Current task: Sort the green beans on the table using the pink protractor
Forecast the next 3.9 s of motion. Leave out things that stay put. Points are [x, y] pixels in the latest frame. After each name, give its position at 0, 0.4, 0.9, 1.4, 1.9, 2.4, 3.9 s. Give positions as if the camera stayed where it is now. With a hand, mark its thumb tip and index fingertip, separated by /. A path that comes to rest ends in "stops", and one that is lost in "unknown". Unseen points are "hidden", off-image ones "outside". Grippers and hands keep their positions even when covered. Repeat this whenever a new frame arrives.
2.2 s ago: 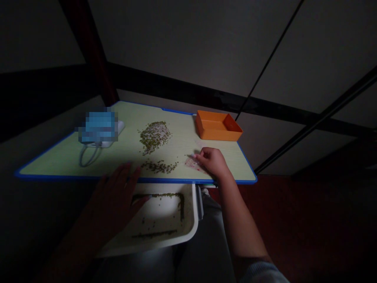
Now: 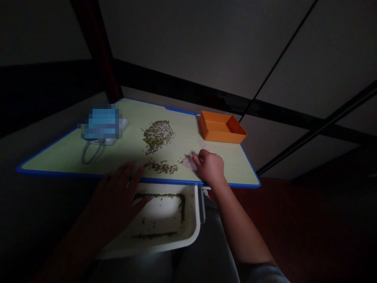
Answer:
pink transparent protractor: [189, 163] [198, 159] [202, 154] [197, 148] [196, 154] [200, 155] [193, 159]
right hand: [192, 155]/[199, 161] [203, 154]/[208, 161] [208, 148]/[213, 154] [201, 141]/[207, 148] [198, 148]/[204, 154] [202, 148]/[207, 154] [194, 152]/[200, 157]

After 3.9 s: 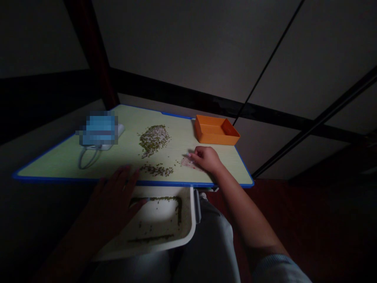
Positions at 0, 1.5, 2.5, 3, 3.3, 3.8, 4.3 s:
pink transparent protractor: [188, 162] [202, 150] [169, 148] [171, 155] [175, 159] [181, 163] [184, 169]
right hand: [189, 155]/[196, 159] [205, 145]/[209, 149] [168, 144]/[173, 140] [168, 152]/[171, 147] [172, 154]/[175, 150] [178, 159]/[182, 155] [183, 162]/[189, 163]

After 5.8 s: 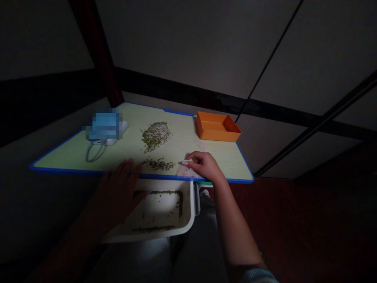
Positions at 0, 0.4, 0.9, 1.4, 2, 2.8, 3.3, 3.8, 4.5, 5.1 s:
pink transparent protractor: [185, 170] [183, 169] [185, 164] [187, 160] [189, 160] [199, 148] [192, 151] [198, 147] [200, 145] [209, 145]
right hand: [184, 163]/[187, 162] [181, 162]/[185, 159] [186, 156]/[193, 162] [190, 151]/[198, 160] [192, 151]/[199, 161] [206, 146]/[204, 155] [199, 150]/[197, 155] [206, 148]/[202, 152] [206, 148]/[203, 150] [217, 145]/[212, 150]

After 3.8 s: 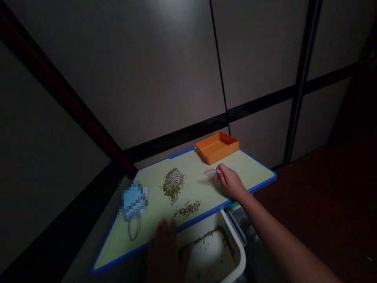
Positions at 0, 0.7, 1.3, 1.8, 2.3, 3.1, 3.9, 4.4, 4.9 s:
pink transparent protractor: [211, 174] [212, 170] [218, 167] [216, 169] [216, 168] [214, 170] [213, 170] [210, 173] [213, 157]
right hand: [218, 171]/[217, 176] [218, 170]/[217, 173] [225, 163]/[224, 169] [222, 165]/[221, 163] [221, 167]/[217, 163] [217, 170]/[213, 163] [217, 169]/[214, 165] [214, 173]/[213, 177] [211, 176]/[217, 151]

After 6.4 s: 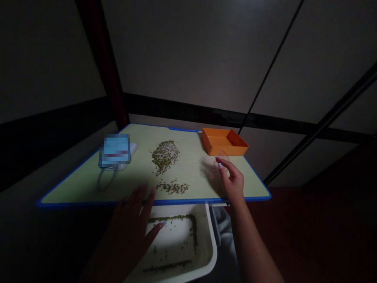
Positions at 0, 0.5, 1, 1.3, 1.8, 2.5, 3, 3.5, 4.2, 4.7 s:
pink transparent protractor: [222, 161] [184, 195] [180, 197] [184, 192] [198, 187] [192, 172] [190, 179] [202, 172] [203, 176] [202, 178]
right hand: [221, 166]/[217, 159] [194, 199]/[186, 198] [181, 204]/[180, 204] [186, 199]/[186, 200] [202, 191]/[199, 189] [195, 172]/[195, 175] [187, 183]/[185, 184] [211, 170]/[206, 167] [210, 172]/[204, 169] [208, 174]/[201, 171]

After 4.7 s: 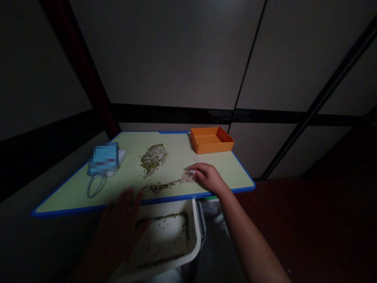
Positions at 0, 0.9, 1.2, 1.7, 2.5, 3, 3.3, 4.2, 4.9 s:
pink transparent protractor: [188, 176] [188, 179] [189, 174] [187, 175] [188, 175] [187, 175] [185, 176] [186, 173] [192, 162]

